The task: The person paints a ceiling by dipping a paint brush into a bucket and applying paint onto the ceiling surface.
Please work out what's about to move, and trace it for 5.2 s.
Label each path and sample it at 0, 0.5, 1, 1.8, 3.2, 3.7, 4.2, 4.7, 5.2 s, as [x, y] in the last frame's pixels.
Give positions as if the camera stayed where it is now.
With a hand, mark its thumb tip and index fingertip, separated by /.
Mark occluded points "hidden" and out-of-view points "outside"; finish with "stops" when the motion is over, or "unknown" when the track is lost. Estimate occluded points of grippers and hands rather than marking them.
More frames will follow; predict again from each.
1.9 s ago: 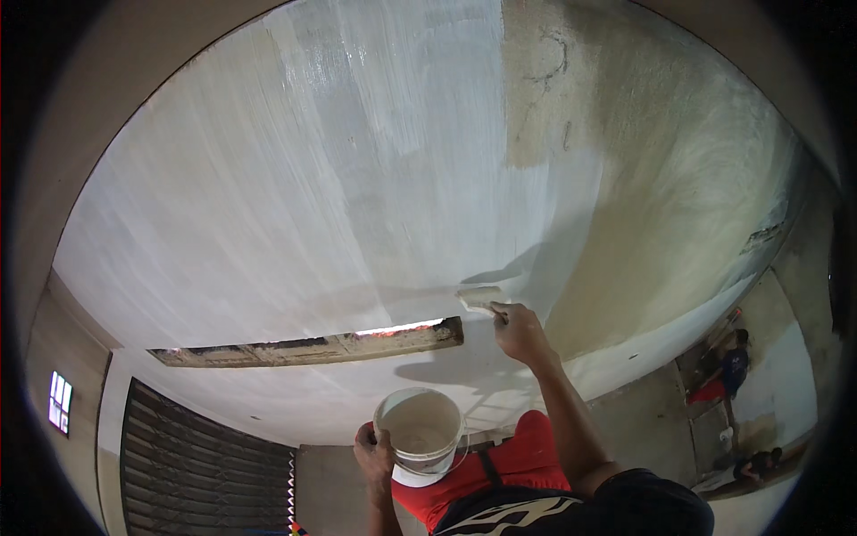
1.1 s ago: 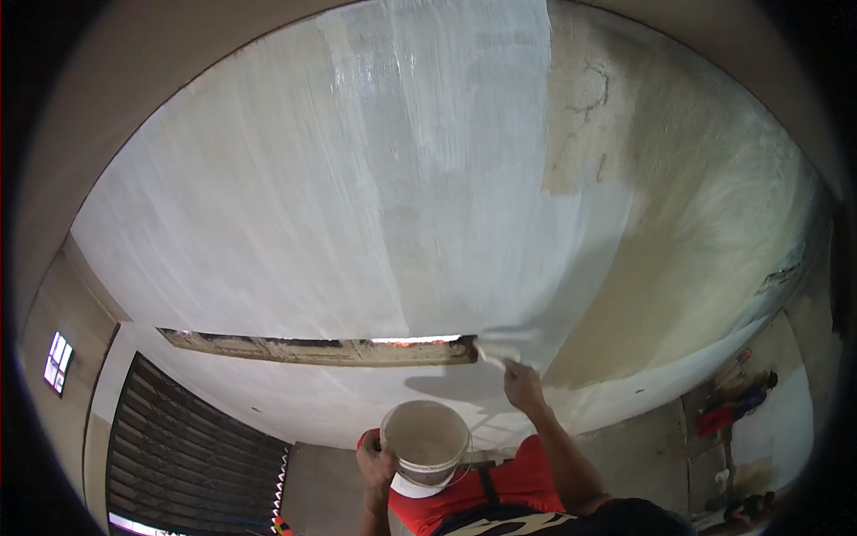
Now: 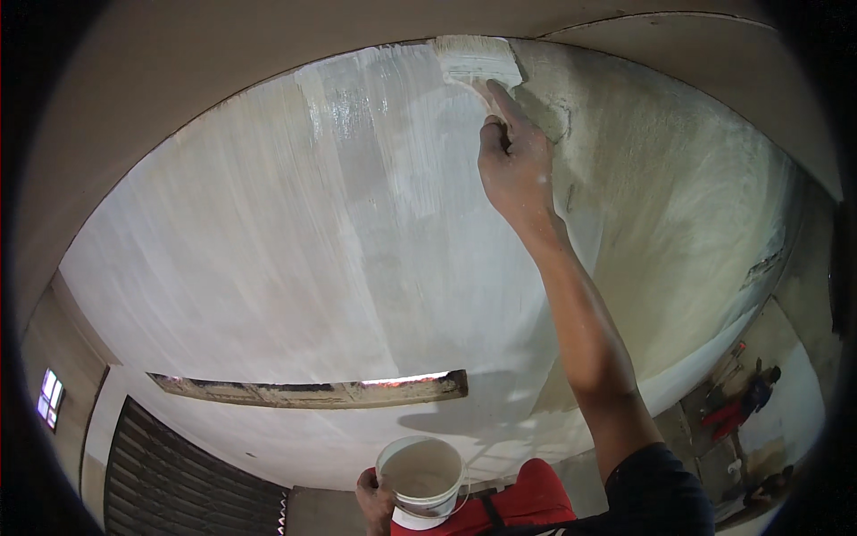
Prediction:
wide white paint brush: [479, 72] [481, 72] [482, 75] [436, 79] [415, 109] [445, 294] [489, 245] [487, 373] [430, 265]
right hand: [497, 132]/[494, 94] [498, 127]/[482, 87] [491, 121]/[491, 93] [440, 140]/[443, 98] [416, 179]/[424, 135] [460, 340]/[458, 304] [493, 298]/[498, 262] [502, 398]/[501, 380] [433, 324]/[441, 284]

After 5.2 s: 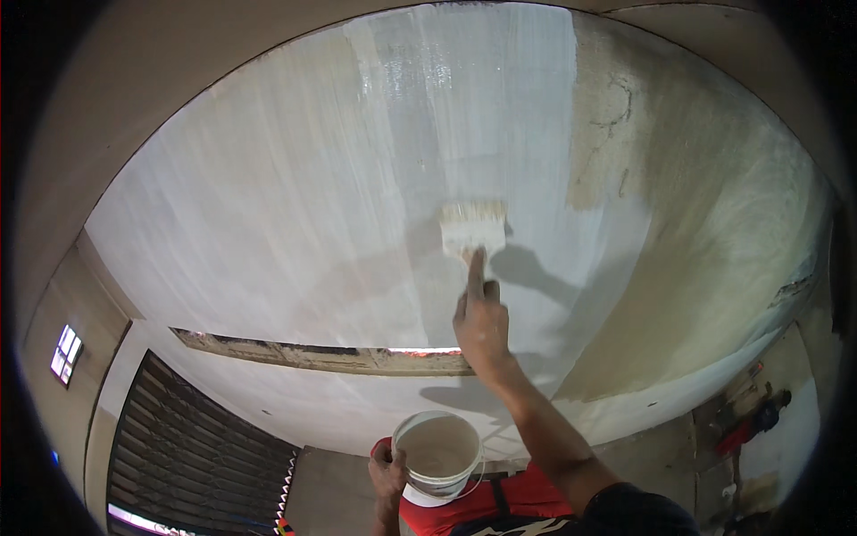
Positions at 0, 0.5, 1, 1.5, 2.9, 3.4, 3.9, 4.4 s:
wide white paint brush: [474, 234] [440, 223] [444, 321] [500, 262] [539, 438] [538, 439] [539, 439] [472, 450]
left hand: [402, 449]/[394, 459] [403, 446]/[397, 458] [402, 448]/[396, 459] [402, 446]/[393, 457] [405, 443]/[396, 458] [397, 455]/[391, 456] [401, 463]/[394, 470] [414, 472]/[406, 473]
right hand: [471, 296]/[483, 255] [451, 297]/[456, 248] [454, 355]/[457, 321] [513, 318]/[515, 281] [529, 460]/[534, 465] [527, 460]/[533, 467] [529, 463]/[535, 470] [513, 452]/[511, 436]

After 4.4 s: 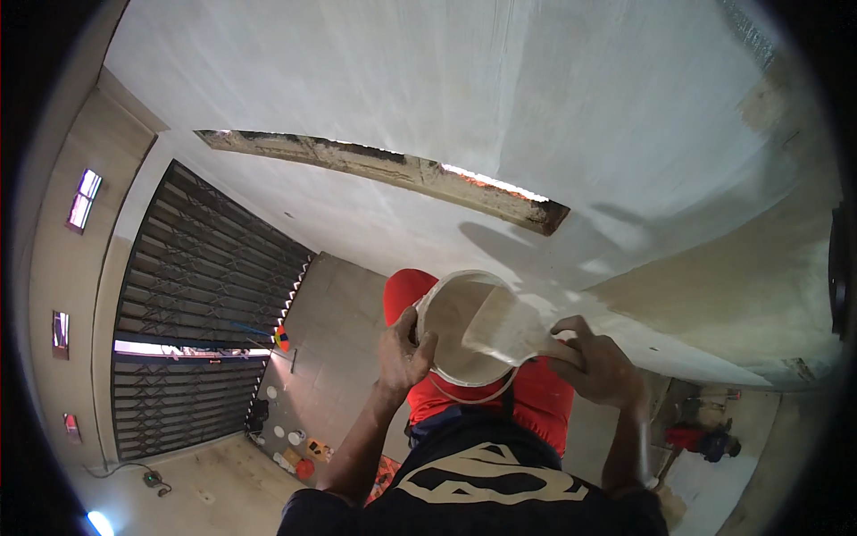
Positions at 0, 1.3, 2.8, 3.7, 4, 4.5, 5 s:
wide white paint brush: [512, 331] [459, 327] [499, 317] [537, 334] [499, 336] [499, 328] [530, 335]
white plastic paint bucket: [469, 328] [472, 340] [475, 322] [486, 325] [483, 338] [484, 341] [490, 329]
left hand: [432, 333]/[422, 329] [444, 345]/[434, 333] [437, 318]/[421, 320] [452, 321]/[438, 311] [467, 340]/[454, 327] [475, 343]/[464, 331] [464, 325]/[449, 314]
right hand: [557, 356]/[561, 333] [476, 338]/[474, 338] [542, 335]/[535, 319] [589, 358]/[578, 333] [515, 356]/[514, 356] [508, 343]/[510, 343] [568, 358]/[552, 344]

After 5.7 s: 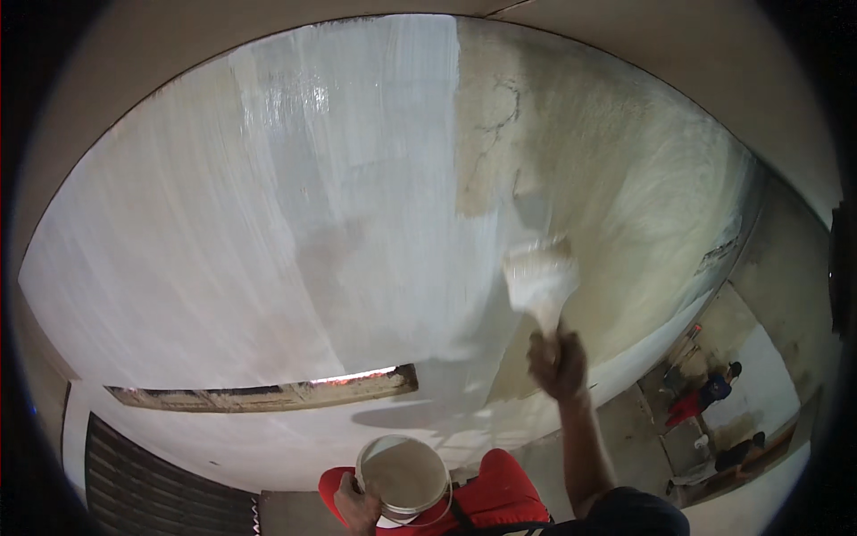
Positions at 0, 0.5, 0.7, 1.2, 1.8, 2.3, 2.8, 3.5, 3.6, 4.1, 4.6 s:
wide white paint brush: [541, 284] [521, 66] [507, 54] [501, 52] [495, 49] [496, 62] [501, 48] [503, 60] [505, 55] [503, 47] [511, 71]
right hand: [567, 328]/[539, 320] [543, 124]/[537, 88] [528, 107]/[521, 72] [516, 100]/[510, 69] [508, 97]/[504, 65] [512, 109]/[507, 79] [514, 100]/[511, 64] [516, 106]/[512, 72] [518, 102]/[514, 69] [520, 91]/[513, 59] [524, 117]/[520, 85]

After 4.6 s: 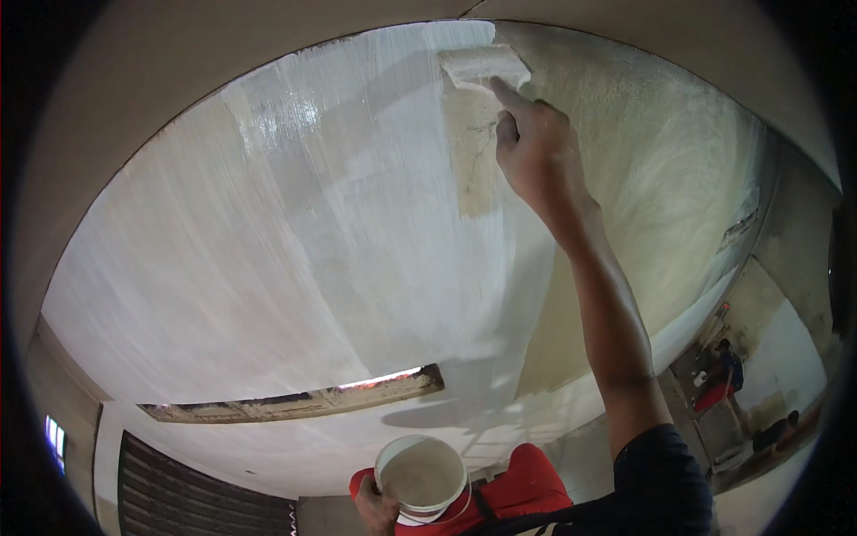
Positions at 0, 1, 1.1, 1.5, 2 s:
wide white paint brush: [486, 71] [484, 134] [492, 188] [498, 219] [492, 208]
right hand: [505, 115]/[497, 83] [508, 185]/[496, 155] [512, 238]/[501, 209] [523, 241]/[512, 223] [507, 248]/[499, 218]

